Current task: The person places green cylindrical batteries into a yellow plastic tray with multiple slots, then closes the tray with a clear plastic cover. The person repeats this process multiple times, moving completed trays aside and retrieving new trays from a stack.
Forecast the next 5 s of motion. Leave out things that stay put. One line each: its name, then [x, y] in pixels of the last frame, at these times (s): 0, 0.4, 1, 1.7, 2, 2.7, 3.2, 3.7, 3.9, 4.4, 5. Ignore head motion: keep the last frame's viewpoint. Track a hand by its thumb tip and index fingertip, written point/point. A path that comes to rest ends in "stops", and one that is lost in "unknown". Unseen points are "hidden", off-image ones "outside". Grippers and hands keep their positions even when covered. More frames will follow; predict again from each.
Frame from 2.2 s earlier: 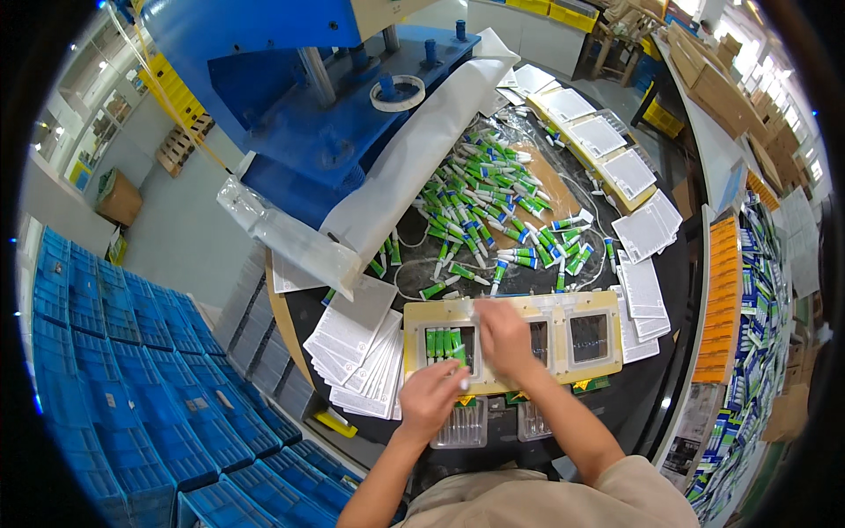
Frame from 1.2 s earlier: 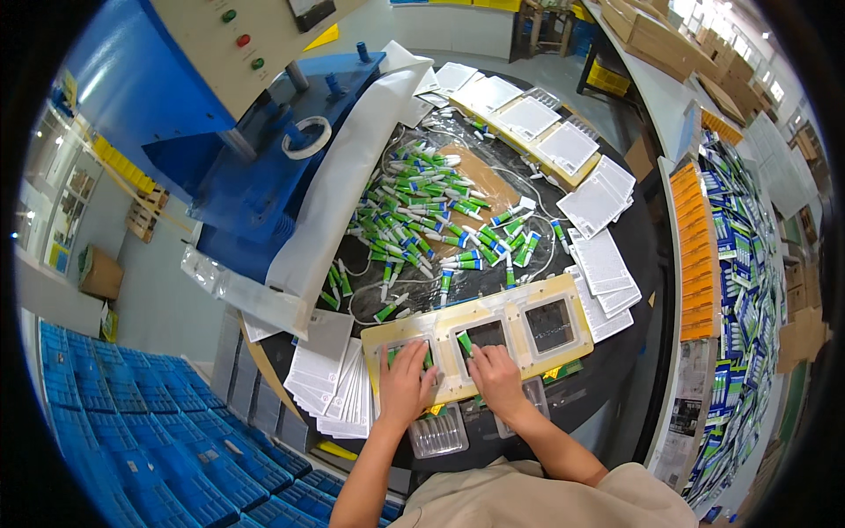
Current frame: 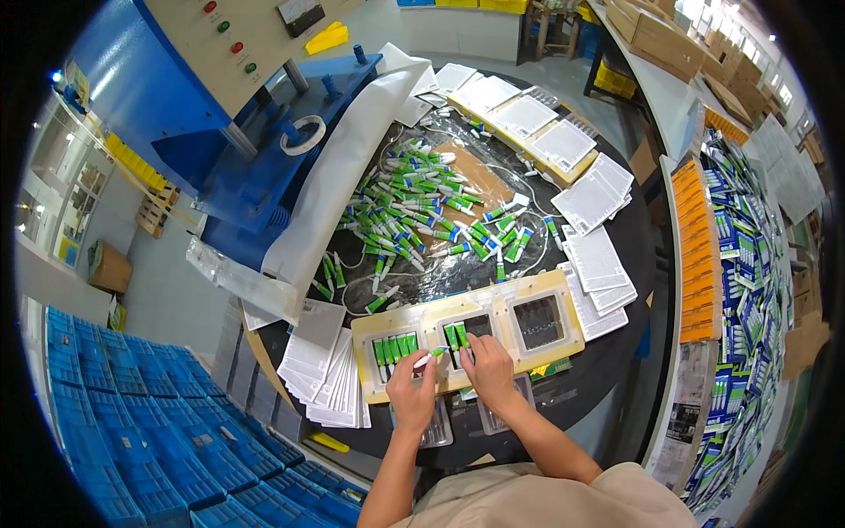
green and white tube: [430, 356] [430, 358] [476, 333] [466, 335] stops
green and white tube: [452, 249] [452, 249] [463, 253] [475, 330] [479, 330] [477, 329] [475, 329] [478, 335] stops
green and white tube: [500, 265] [500, 265] [500, 265] [500, 265] [500, 265] [500, 265] [500, 265] [511, 257] [496, 333] [498, 334] [487, 338]
left hand: [432, 361]/[425, 354] [433, 363]/[426, 355] [480, 363]/[485, 345] [467, 365]/[467, 347] [466, 366]/[466, 347] [469, 369]/[470, 344] [468, 371]/[468, 346] [484, 375]/[482, 345] [482, 374]/[481, 344] [481, 376]/[479, 347] [480, 378]/[471, 340]
right hand: [462, 351]/[467, 334] [461, 356]/[461, 344] [467, 266]/[464, 251] [479, 351]/[481, 340] [471, 353]/[474, 340] [479, 357]/[480, 336] [477, 350]/[481, 339] [501, 269]/[510, 263] [511, 352]/[503, 338] [505, 359]/[502, 340] [508, 312]/[507, 302]

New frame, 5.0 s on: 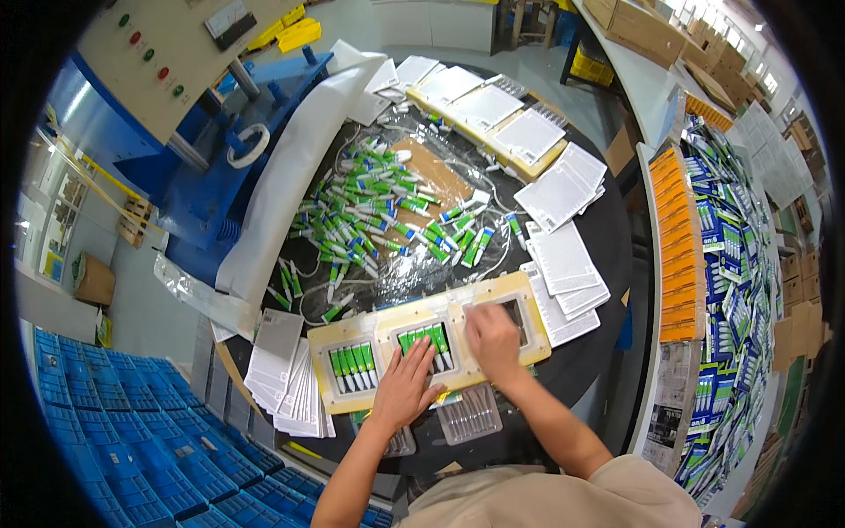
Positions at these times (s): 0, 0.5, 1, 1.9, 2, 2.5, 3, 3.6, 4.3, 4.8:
green and white tube: hidden [503, 274] [482, 329] stops
green and white tube: hidden hidden [421, 264] [488, 323] [486, 321] [490, 328] stops
green and white tube: [516, 230] [516, 230] [516, 230] [516, 230] [516, 230] [515, 228] [518, 328] [505, 322] stops
green and white tube: hidden hidden hidden hidden hidden hidden [458, 280] [527, 332] [510, 316] [514, 318]
left hand: [442, 385]/[431, 347] [419, 273]/[425, 254] [419, 278]/[415, 267] [499, 357]/[497, 333] [500, 362]/[493, 334] [473, 298]/[463, 279] [458, 288]/[455, 277] [526, 357]/[533, 338] [500, 368]/[496, 326] [494, 370]/[480, 327]
right hand: [468, 317]/[466, 307] [499, 289]/[498, 275] [484, 340]/[488, 329] [519, 344]/[519, 331] [513, 345]/[511, 331] [516, 239]/[525, 233] [526, 351]/[520, 330] [534, 342]/[535, 326] [511, 338]/[515, 314] [500, 348]/[501, 321]

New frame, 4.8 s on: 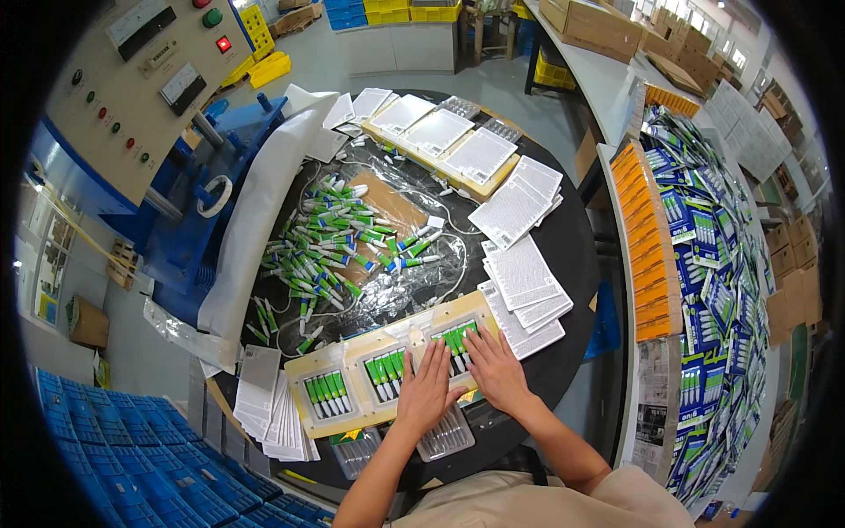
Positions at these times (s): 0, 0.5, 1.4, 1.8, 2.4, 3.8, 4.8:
white printed backing card: [524, 272] [524, 272] [521, 271] [408, 342] [395, 378] [397, 372] [401, 381]
white printed backing card: [257, 383] [257, 383] [257, 383] [266, 380] [312, 389] [329, 397] [332, 396]
white printed backing card: hidden hidden hidden [522, 320] [522, 320] [464, 353] [470, 348]
right hand: [468, 366]/[466, 339] [467, 366]/[458, 341] [534, 305]/[527, 294] [464, 373]/[450, 360] [440, 415]/[425, 399] [459, 379]/[448, 343] [380, 379]/[366, 353]

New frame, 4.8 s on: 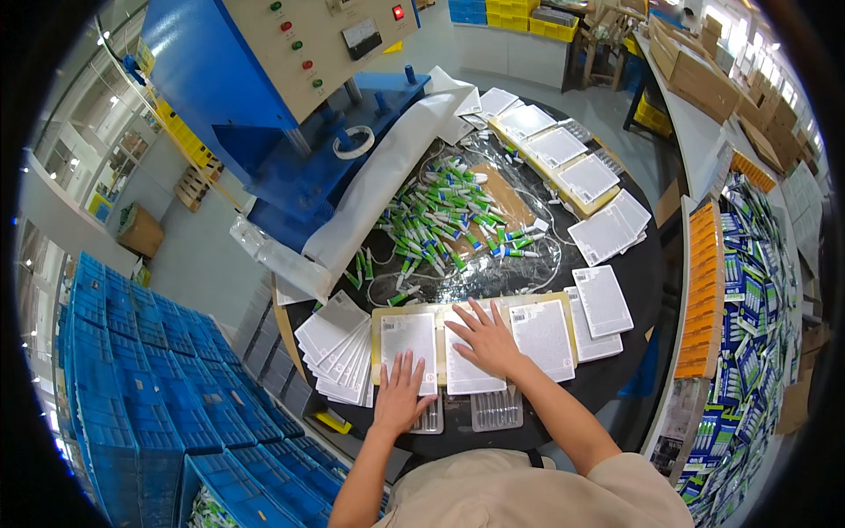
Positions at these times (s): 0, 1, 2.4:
white printed backing card: [543, 341] [527, 335] [402, 350]
left hand: [435, 397]/[419, 360] [458, 385]/[450, 354] [347, 441]/[366, 438]
right hand: [455, 348]/[450, 321] [522, 354]/[538, 326] [537, 446]/[530, 450]

